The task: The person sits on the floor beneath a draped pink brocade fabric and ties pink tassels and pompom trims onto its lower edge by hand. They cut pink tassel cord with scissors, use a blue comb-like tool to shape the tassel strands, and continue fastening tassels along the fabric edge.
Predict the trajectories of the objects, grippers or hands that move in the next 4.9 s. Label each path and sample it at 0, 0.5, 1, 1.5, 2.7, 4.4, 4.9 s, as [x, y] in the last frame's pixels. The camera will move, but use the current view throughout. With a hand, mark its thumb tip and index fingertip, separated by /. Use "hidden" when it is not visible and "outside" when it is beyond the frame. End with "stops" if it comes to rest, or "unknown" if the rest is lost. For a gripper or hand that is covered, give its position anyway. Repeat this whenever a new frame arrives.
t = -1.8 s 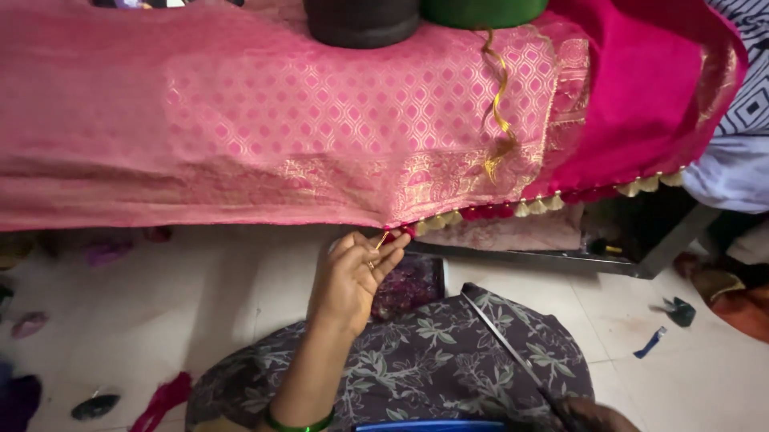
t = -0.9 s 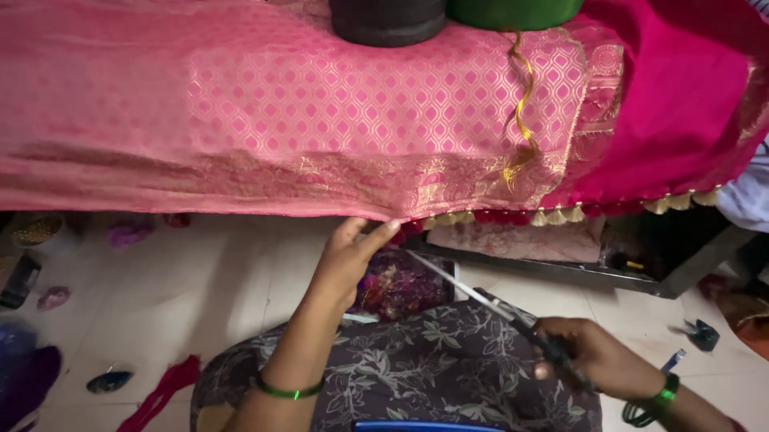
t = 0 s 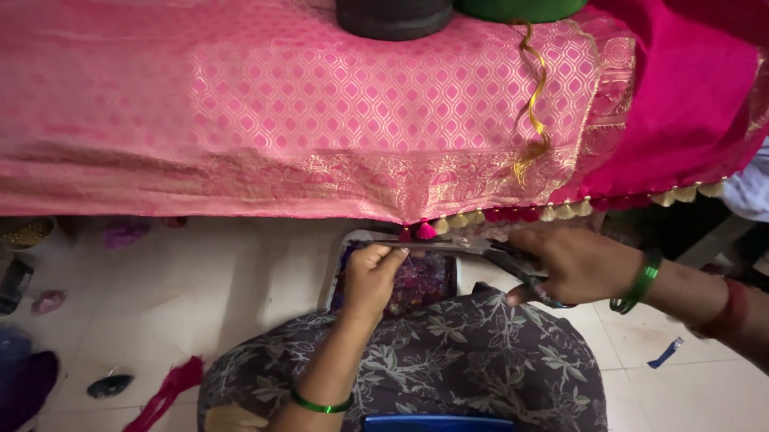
black-handled scissors: [487, 252] [503, 284] hidden hidden hidden hidden hidden
black round container: [393, 18] [393, 18] [393, 18] [393, 18] [393, 18] outside outside
small pink thread offcut: [402, 248] [404, 275] [425, 276] [429, 283] [410, 291] hidden hidden
left hand: [404, 249]/[410, 250] [409, 275]/[412, 275] [422, 278]/[427, 274] [429, 286]/[428, 272] [404, 277]/[405, 280] outside outside
right hand: [507, 303]/[510, 247] [536, 319]/[530, 296] [527, 368]/[505, 348] [443, 307]/[439, 294] [470, 317]/[468, 310] unknown

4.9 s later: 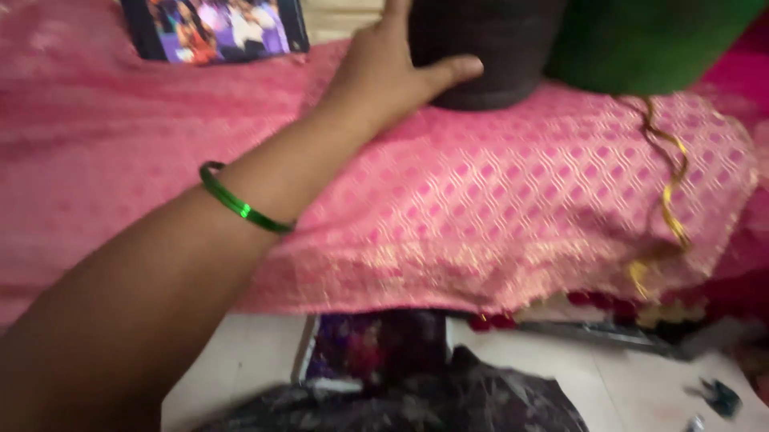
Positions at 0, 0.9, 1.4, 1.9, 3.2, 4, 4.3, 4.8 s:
pink brocade fabric: [445, 198] [457, 175] [404, 186] stops
left hand: [473, 68]/outside [497, 298]/[500, 299] [348, 379]/[351, 372] outside outside [234, 419]/[235, 424] [260, 395]/[262, 405] outside

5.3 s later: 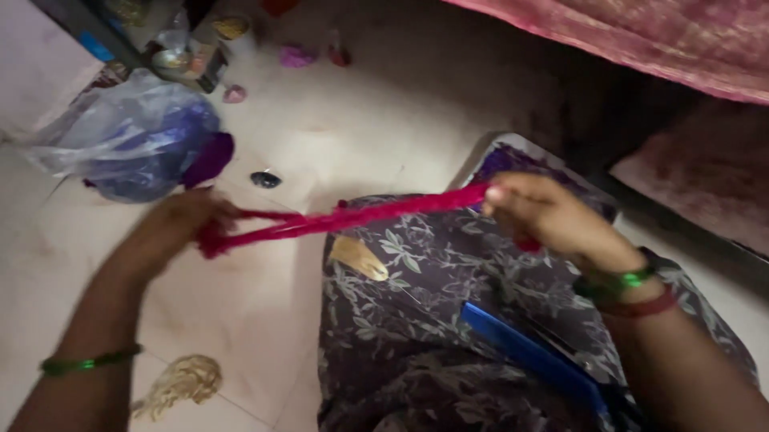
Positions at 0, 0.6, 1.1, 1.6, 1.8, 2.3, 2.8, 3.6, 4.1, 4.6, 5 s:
thick pink thread skein: [367, 215] [495, 214] [476, 233] [497, 263] [432, 269] [559, 321] [627, 355] [607, 358] [356, 84] [361, 221] [380, 235]
thin pink thread skein: [258, 217] [113, 274] [179, 297] [244, 301] [244, 301] [244, 301] [244, 301] [244, 301] [244, 301] hidden hidden
left hand: [207, 201]/[223, 216] [206, 243]/[204, 246] [281, 260]/[276, 259] [391, 233]/[408, 203] [301, 226]/[311, 202] [566, 305]/[571, 294] [637, 354]/[624, 364] [623, 363]/[604, 349] [406, 131]/[400, 149] [405, 253]/[391, 246] [465, 289]/[455, 254]
right hand: [497, 194]/[498, 219] [615, 215]/[606, 242] [570, 245]/[566, 269] [659, 292]/[643, 324] [623, 311]/[614, 338] [691, 364]/[668, 382] outside outside unknown

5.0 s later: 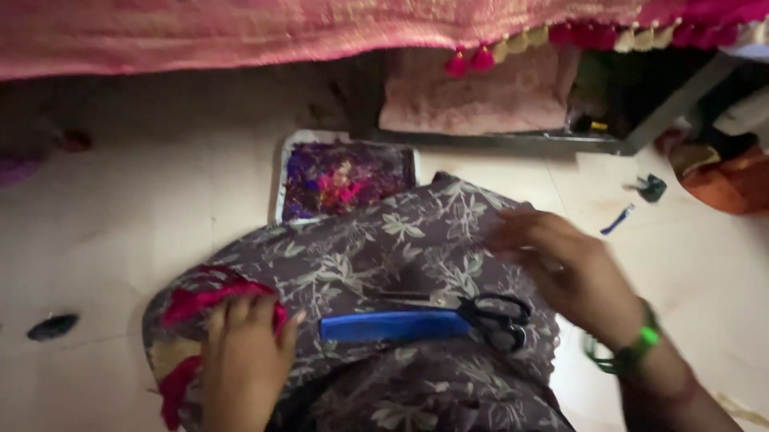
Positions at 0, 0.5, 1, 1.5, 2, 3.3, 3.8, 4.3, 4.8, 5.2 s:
blue comb: [394, 325] [394, 325] [373, 333] [522, 260] [587, 278] [527, 221] [596, 212] [544, 217] [532, 216] [485, 236]
pink tassel strand on a needle: [539, 244] [378, 297] [405, 287] [517, 240] [592, 242] [512, 257] [517, 247] [504, 254] [507, 257] [506, 250]
left hand: [297, 316]/[271, 290] [384, 247]/[394, 241] [420, 234]/[429, 234] [506, 228]/[515, 216] [553, 217]/[562, 225] [432, 273]/[438, 283] [435, 276]/[442, 285] [424, 272]/[431, 280] [426, 280]/[433, 290] [419, 268]/[428, 277]
right hand: [508, 261]/[498, 251] [445, 308]/[434, 297] [406, 319]/[386, 308] [532, 289]/[521, 255] [605, 294]/[589, 282] [582, 257]/[590, 246] [602, 254]/[606, 256] [563, 269]/[561, 258] [579, 260]/[583, 252] [556, 280]/[564, 261]

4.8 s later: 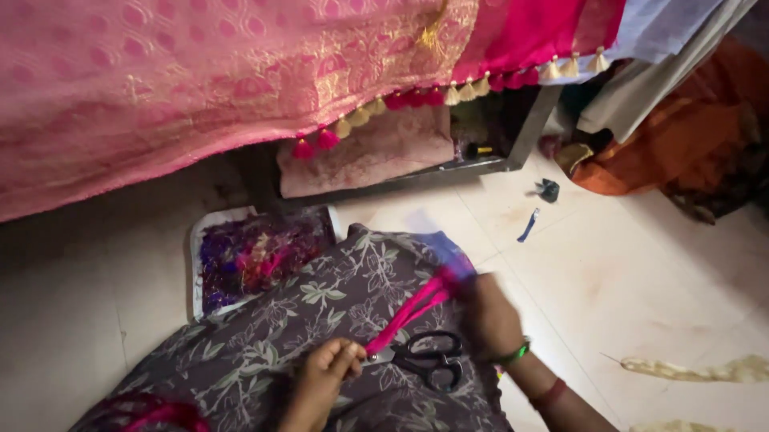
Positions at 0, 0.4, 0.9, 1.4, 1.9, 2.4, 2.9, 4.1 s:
blue comb: [442, 250] [405, 280] [461, 240] [495, 240] [424, 268] [402, 298] [361, 312] [452, 274]
pink tassel strand on a needle: [411, 307] [409, 301] [414, 301] [418, 299] [414, 301] [418, 300] [394, 304] [335, 328]
left hand: [351, 346]/[361, 353] [342, 336]/[353, 341] [346, 339]/[358, 343] [349, 339]/[359, 345] [351, 339]/[361, 345] [348, 337]/[359, 342] [325, 332]/[335, 335] [249, 336]/[263, 335]
right hand: [485, 285]/[488, 276] [471, 309]/[473, 290] [481, 290]/[477, 277] [508, 280]/[512, 278] [483, 304]/[480, 286] [465, 324]/[454, 308] [445, 325]/[437, 301] [494, 273]/[502, 274]

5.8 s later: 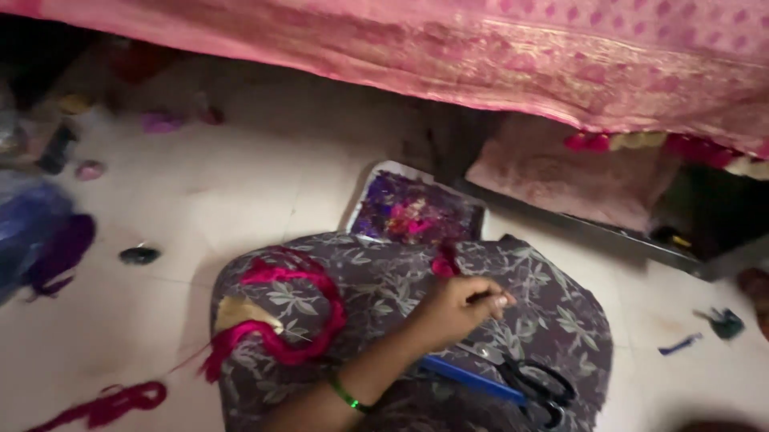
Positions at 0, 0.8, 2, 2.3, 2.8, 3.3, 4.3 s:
pink brocade fabric: [505, 54] [505, 54] [505, 54] [505, 54] [505, 54] [505, 54] [484, 72]
pink tassel strand on a needle: [447, 262] [617, 313] [635, 239] [591, 260] [669, 258] [664, 272] [538, 213]
left hand: [504, 304]/[508, 306] [501, 333]/[487, 334] [621, 209]/[619, 193] [645, 243]/[644, 214] [546, 299]/[537, 310] [521, 319]/[524, 322] [533, 168]/[537, 164]

